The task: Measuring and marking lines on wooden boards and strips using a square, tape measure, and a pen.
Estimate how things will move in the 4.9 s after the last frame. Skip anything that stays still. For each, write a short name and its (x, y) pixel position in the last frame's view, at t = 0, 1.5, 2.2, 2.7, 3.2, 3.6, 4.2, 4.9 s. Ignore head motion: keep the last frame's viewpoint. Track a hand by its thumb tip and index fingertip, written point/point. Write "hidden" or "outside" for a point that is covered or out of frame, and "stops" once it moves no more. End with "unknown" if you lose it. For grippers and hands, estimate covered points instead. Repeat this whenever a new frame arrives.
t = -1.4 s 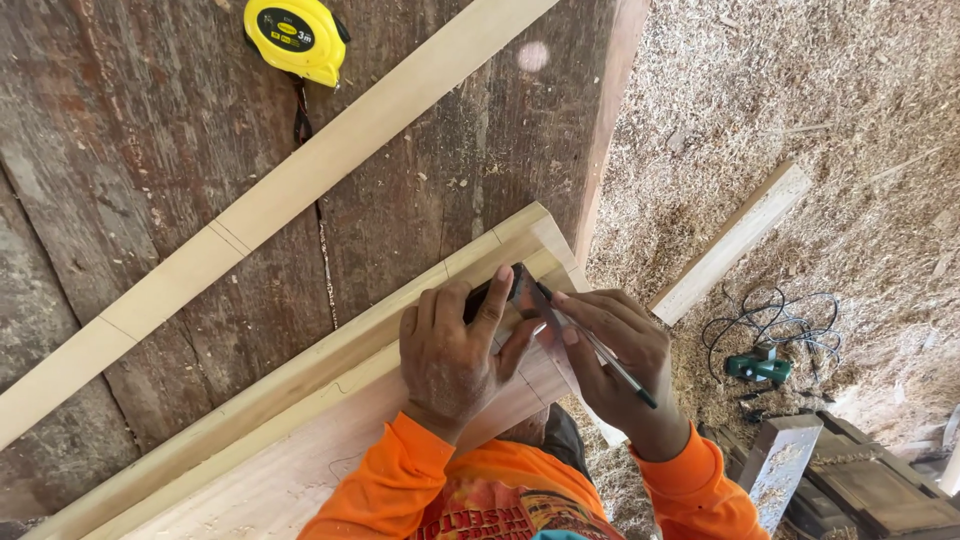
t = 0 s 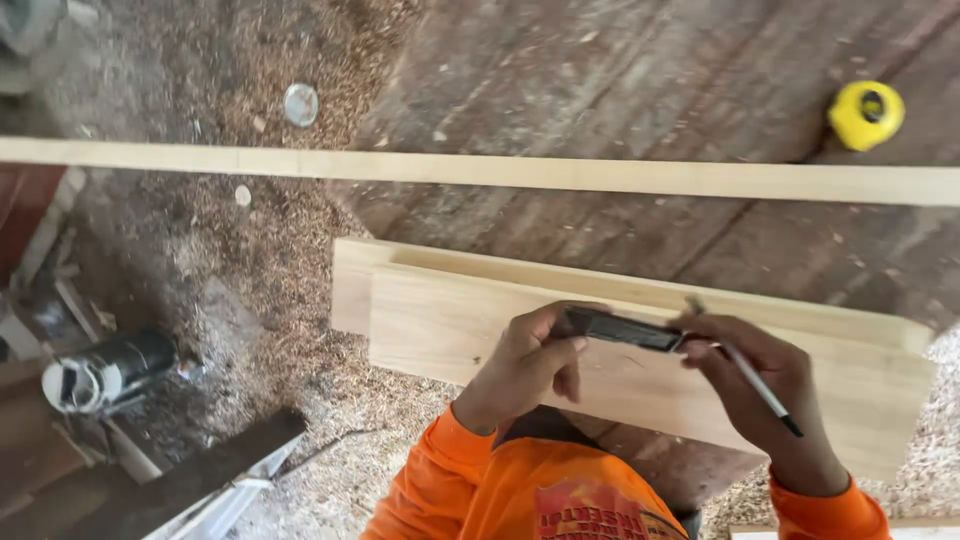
metal try square with black handle: (615, 328) (432, 332) (435, 352) (448, 353) (458, 327) (452, 319) (461, 305) (444, 355)
silver and black pen: (753, 378) (592, 287) (410, 324) (414, 258) (631, 263) (628, 267) (629, 269) (433, 312)
left hand: (579, 336)/(600, 313) (522, 303)/(510, 262) (534, 285)/(520, 260) (540, 298)/(534, 274) (539, 295)/(527, 253) (544, 283)/(534, 253) (553, 278)/(546, 252) (558, 283)/(547, 255)
right hand: (695, 346)/(692, 311) (547, 290)/(541, 280) (395, 340)/(403, 336) (404, 275)/(410, 276) (590, 275)/(584, 262) (583, 282)/(579, 270) (585, 281)/(582, 270) (417, 324)/(419, 318)

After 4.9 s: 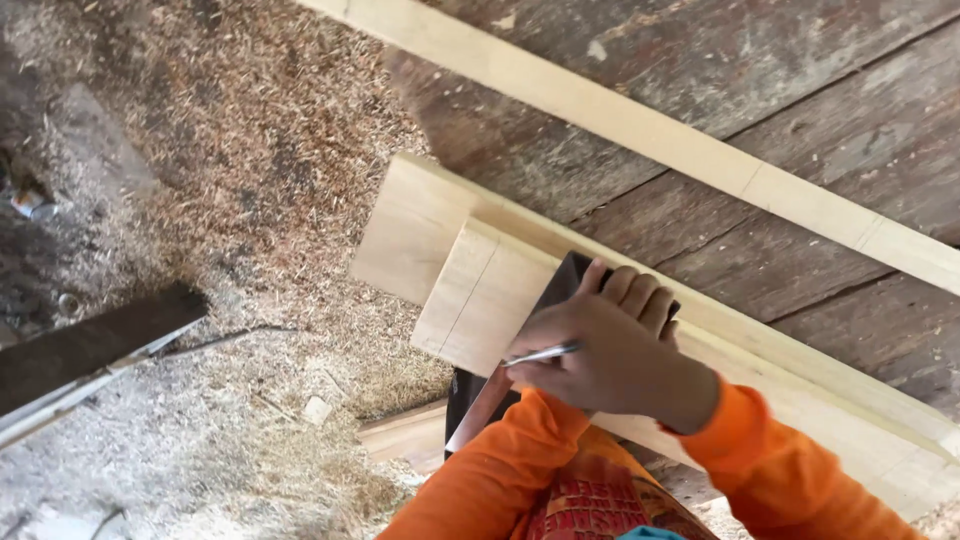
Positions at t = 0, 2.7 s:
wide pale wooden board: (675, 387) (801, 471)
left hand: (669, 330)/(663, 291) outside
right hand: (518, 369)/(516, 357) (576, 513)/(559, 464)

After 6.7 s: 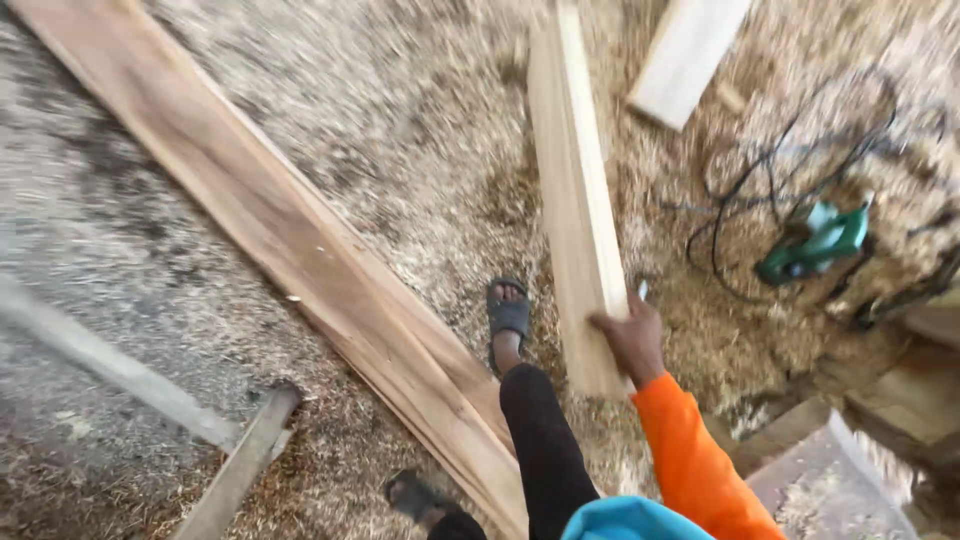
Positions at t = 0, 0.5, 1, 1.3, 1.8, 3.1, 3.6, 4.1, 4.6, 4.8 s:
silver and black pen: (642, 289) (515, 411) outside outside hidden outside outside outside outside outside
thick yellowish wooden board: (579, 210) (449, 355) outside outside outside outside stops

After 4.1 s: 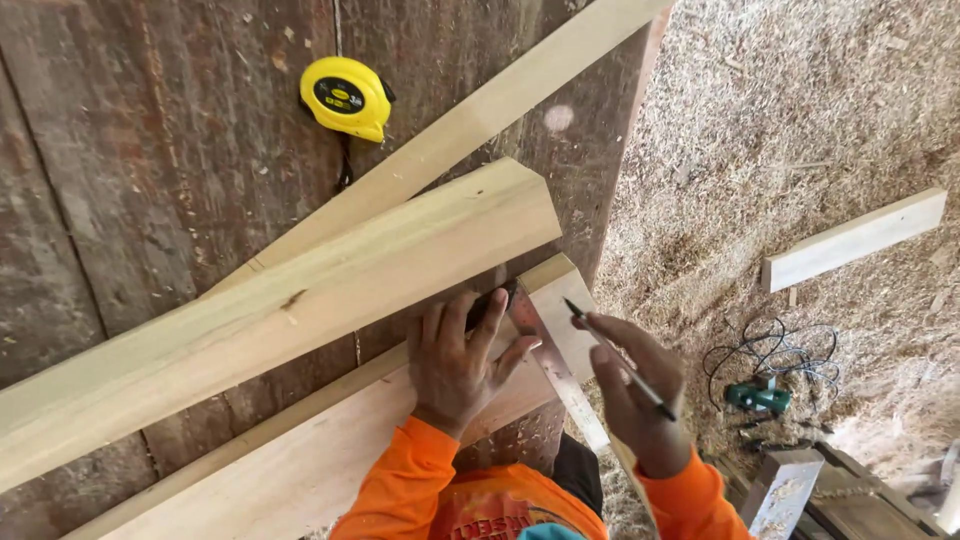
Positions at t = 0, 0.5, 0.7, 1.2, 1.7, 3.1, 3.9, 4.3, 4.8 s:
metal try square with black handle: (547, 348) (529, 315) (527, 313) (549, 340) (515, 380) (516, 392) outside (124, 497) outside
silver and black pen: (622, 363) (586, 353) (582, 350) (652, 434) (648, 397) (642, 481) (231, 517) (253, 411) (219, 467)
left hand: (533, 339)/(499, 291) (533, 330)/(498, 279) (533, 331)/(497, 278) (542, 332)/(503, 283) (504, 369)/(462, 323) (505, 371)/(462, 325) (112, 515)/(138, 474) outside (199, 510)/(123, 490)
right hand: (603, 338)/(590, 319) (559, 332)/(553, 308) (556, 330)/(549, 305) (625, 419)/(614, 399) (622, 376)/(609, 358) (608, 451)/(593, 431) (213, 539)/(159, 486) (220, 419)/(213, 403) (206, 461)/(197, 457)

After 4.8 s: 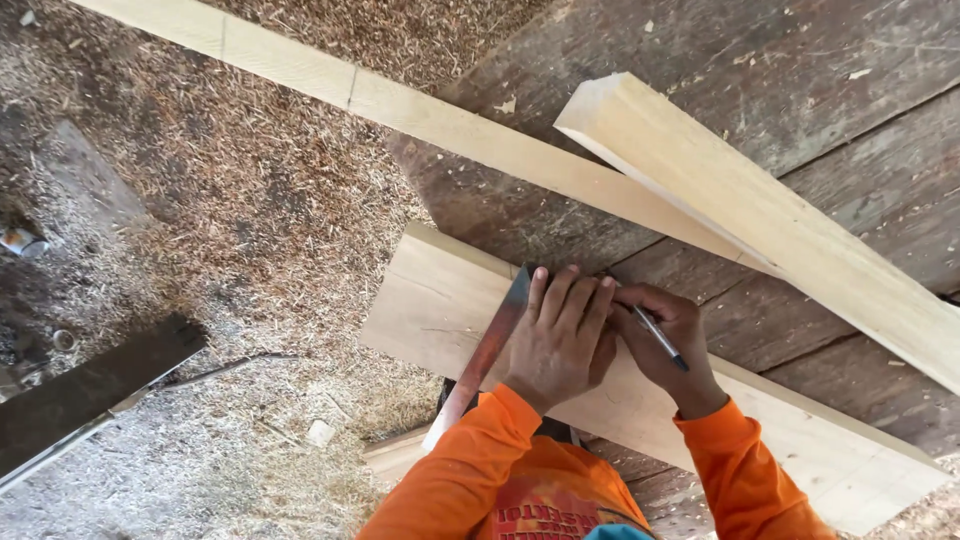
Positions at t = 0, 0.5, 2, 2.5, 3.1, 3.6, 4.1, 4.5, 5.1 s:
metal try square with black handle: (490, 342) (492, 339) (490, 349) (502, 338) (508, 334) (512, 336) (512, 338) (509, 339) (483, 392)
silver and black pen: (654, 330) (656, 327) (551, 271) (662, 308) (662, 315) (668, 319) (667, 321) (667, 317) (505, 363)
left hand: (611, 336)/(607, 278) (615, 332)/(609, 278) (627, 326)/(617, 283) (624, 329)/(615, 286) (627, 325)/(619, 289) (628, 325)/(622, 291) (626, 329)/(620, 292) (627, 330)/(621, 293) (637, 336)/(625, 292)
right hand: (610, 308)/(607, 299) (612, 306)/(609, 297) (529, 265)/(534, 274) (629, 304)/(625, 280) (625, 312)/(623, 294) (630, 314)/(628, 298) (627, 316)/(626, 299) (629, 312)/(625, 296) (482, 380)/(486, 373)

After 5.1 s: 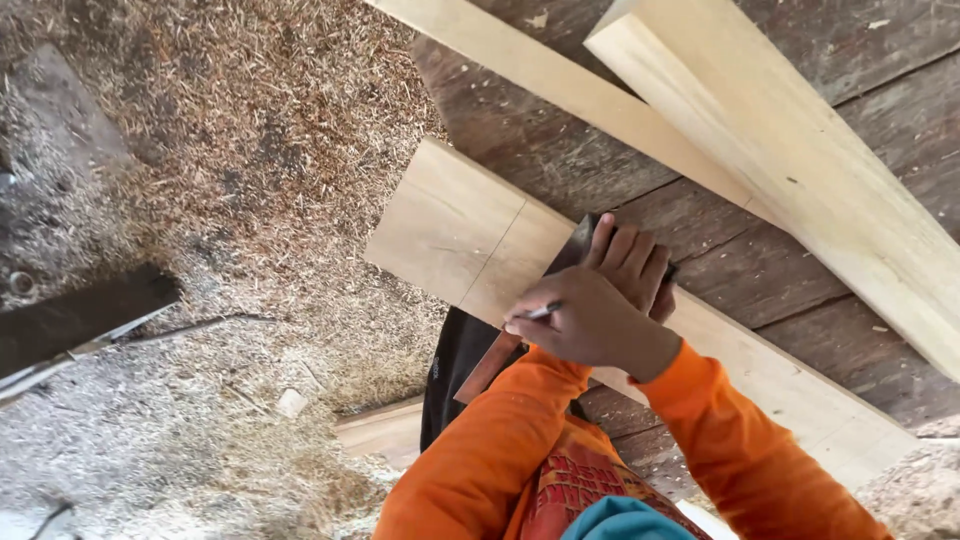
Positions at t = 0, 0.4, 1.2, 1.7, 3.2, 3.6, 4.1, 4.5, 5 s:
metal try square with black handle: (502, 345) (515, 328) (437, 272) (399, 150) (251, 170) (427, 169) (269, 57) (305, 175) outside
silver and black pen: (537, 312) (557, 296) outside hidden hidden hidden hidden (908, 368) (692, 431)
thick yellowish wooden board: (795, 177) (795, 177) (784, 220) (775, 219) (655, 337) (682, 299) (739, 252) (715, 246) (822, 297)
left hand: (666, 292)/(657, 247) (661, 301)/(655, 252) (631, 76)/(633, 76) (636, 14)/(575, 85) (421, 216)/(393, 220) (476, 168)/(436, 217) (524, 4)/(460, 64) (493, 82)/(455, 132) (546, 137)/(555, 74)
right hand: (514, 328)/(516, 322) (536, 306)/(535, 307) outside outside/(950, 349) (845, 433)/(819, 453) (937, 374)/(890, 393) (916, 347)/(867, 361) (938, 346)/(913, 348) (705, 399)/(697, 379)

